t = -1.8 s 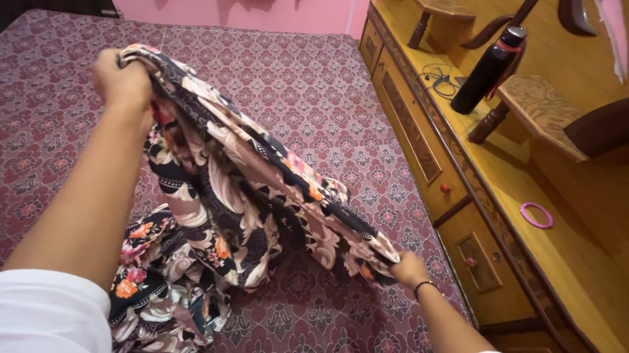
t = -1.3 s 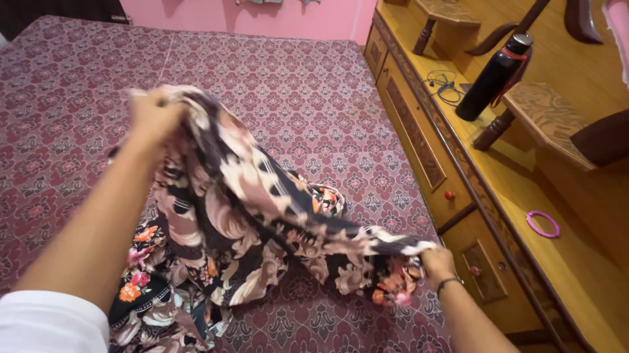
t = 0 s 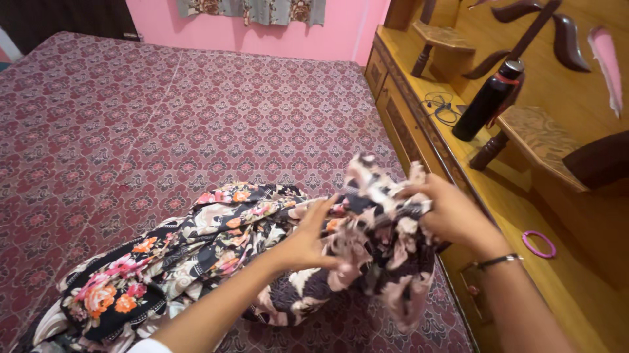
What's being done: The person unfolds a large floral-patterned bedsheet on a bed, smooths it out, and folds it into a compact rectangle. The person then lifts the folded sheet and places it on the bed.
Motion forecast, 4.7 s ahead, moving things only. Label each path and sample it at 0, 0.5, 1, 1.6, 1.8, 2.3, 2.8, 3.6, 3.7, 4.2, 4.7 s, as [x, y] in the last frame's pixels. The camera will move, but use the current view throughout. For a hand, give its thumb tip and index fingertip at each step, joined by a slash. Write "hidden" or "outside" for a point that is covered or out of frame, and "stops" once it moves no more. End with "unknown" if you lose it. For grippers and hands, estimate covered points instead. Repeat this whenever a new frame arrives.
black floral-patterned bedsheet: [265, 240] [260, 247] [217, 272] [122, 286] [115, 282] [34, 247] outside [3, 234] [3, 228] outside outside
left hand: [341, 271]/[334, 198] [347, 193]/[336, 171] [175, 212]/[167, 200] [21, 246]/[36, 236] [6, 238]/[20, 225] outside outside outside outside outside outside
right hand: [425, 217]/[400, 196] [389, 238]/[380, 202] [298, 222]/[302, 213] [194, 204]/[184, 196] [170, 179]/[162, 172] [79, 114]/[67, 99] outside outside outside outside outside

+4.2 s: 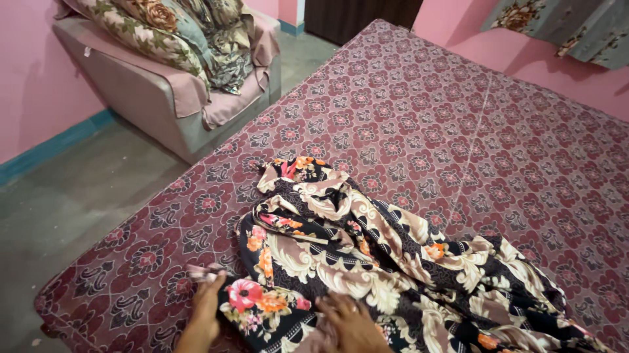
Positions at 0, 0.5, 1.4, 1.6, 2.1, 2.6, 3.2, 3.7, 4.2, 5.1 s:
black floral-patterned bedsheet: [374, 265] [359, 270] [365, 266] [347, 272] [332, 260] [366, 294] [526, 326] outside outside outside
left hand: [218, 274]/[219, 276] [185, 274]/[180, 272] [214, 284]/[181, 278] [216, 286]/[179, 277] [218, 286]/[172, 281] [271, 257]/[278, 261] [531, 235]/[512, 201] outside outside outside
right hand: [328, 333]/[324, 300] [318, 350]/[325, 319] [322, 320]/[332, 313] [324, 238]/[338, 216] [321, 223]/[339, 216] [353, 252]/[350, 241] [565, 259]/[547, 247] outside unknown

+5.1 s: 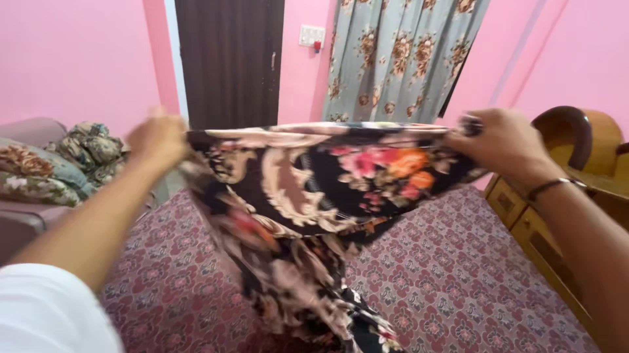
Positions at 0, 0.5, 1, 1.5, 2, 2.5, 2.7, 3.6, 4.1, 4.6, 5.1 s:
black floral-patterned bedsheet: [305, 216] [395, 226] [390, 308] [367, 307] [352, 333] [377, 330] [392, 333] outside outside outside outside
left hand: [181, 141]/[181, 135] [157, 121]/[144, 112] [313, 203]/[314, 198] [369, 344]/[363, 311] outside outside/[488, 350] outside outside [391, 303]/[389, 287] outside [412, 346]/[409, 336]
right hand: [451, 140]/[461, 141] outside [580, 239]/[577, 243] [470, 300]/[482, 275] outside outside outside outside outside outside outside

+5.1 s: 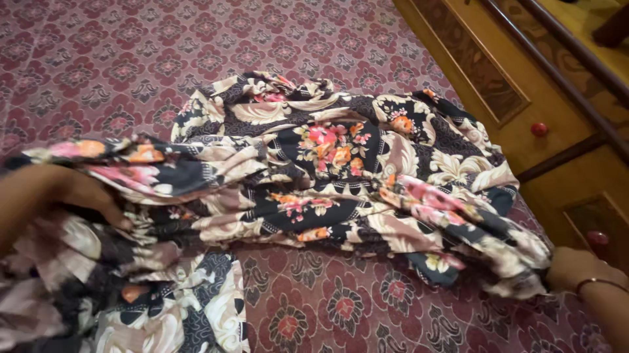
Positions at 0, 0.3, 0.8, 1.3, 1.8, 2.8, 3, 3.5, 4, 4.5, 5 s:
black floral-patterned bedsheet: [270, 191] [291, 185] [320, 209] [387, 229] [413, 236] [473, 232] [460, 246] [469, 237] [423, 240] [411, 251] [403, 259]
left hand: [193, 210]/[191, 195] [273, 231]/[265, 217] [388, 352]/[376, 345] [533, 351]/[519, 292] [533, 327]/[527, 301] [603, 230]/[597, 176] [606, 317]/[598, 257] [530, 277]/[525, 266] [524, 339]/[541, 307] outside outside/[373, 309]
right hand: [552, 280]/[553, 275] [447, 217]/[459, 188] [595, 301]/[594, 297] [628, 344]/[600, 298] [626, 340]/[609, 310] outside outside outside outside outside outside

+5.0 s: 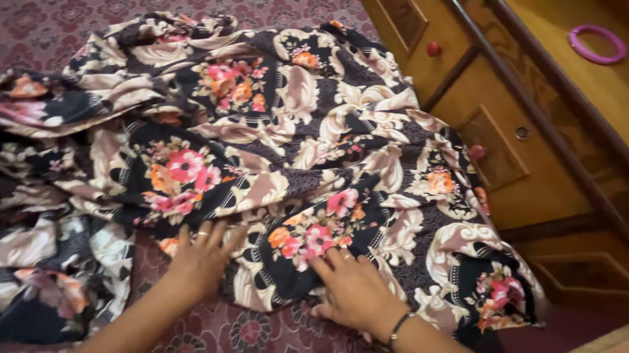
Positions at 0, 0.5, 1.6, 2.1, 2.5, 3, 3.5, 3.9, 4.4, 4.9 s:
black floral-patterned bedsheet: [265, 172] [220, 163] [214, 208] [218, 242] [234, 252] [220, 258] [174, 308] [149, 265] [78, 240] [6, 223]
left hand: [221, 284]/[242, 221] [202, 177]/[183, 132] [197, 268]/[223, 252] outside/[188, 351] outside outside outside outside outside outside
right hand: [320, 302]/[319, 257] [339, 199]/[347, 189] [385, 291]/[403, 279] [386, 333]/[376, 331] outside/[412, 339] outside outside outside outside/[68, 308] [8, 291]/outside

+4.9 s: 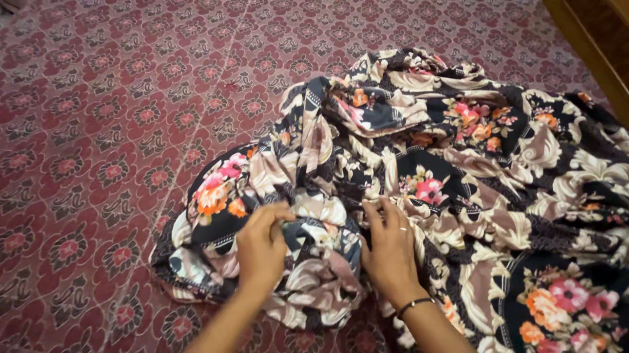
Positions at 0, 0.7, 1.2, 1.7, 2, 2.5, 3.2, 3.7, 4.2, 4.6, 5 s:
black floral-patterned bedsheet: [413, 191] [371, 145] [344, 142] [321, 138] [310, 142] [298, 151] [279, 107] [282, 122] [274, 121] [285, 139] [302, 150]
left hand: [283, 225]/[286, 211] [177, 79]/[188, 41] [251, 220]/[253, 161] [125, 132]/[125, 115] [202, 189]/[218, 151] [137, 140]/[119, 120] outside [227, 123]/[230, 130] [160, 142]/[171, 146] [123, 150]/[135, 145] [172, 175]/[194, 171]
right hand: [361, 239]/[369, 202] [436, 171]/[438, 157] [304, 203]/[316, 188] [289, 201]/[303, 200] [280, 199]/[288, 180] [240, 245]/[241, 248] [283, 131]/[296, 121] [275, 149]/[279, 147] [264, 169]/[267, 136] [267, 256]/[264, 242] [358, 208]/[365, 211]

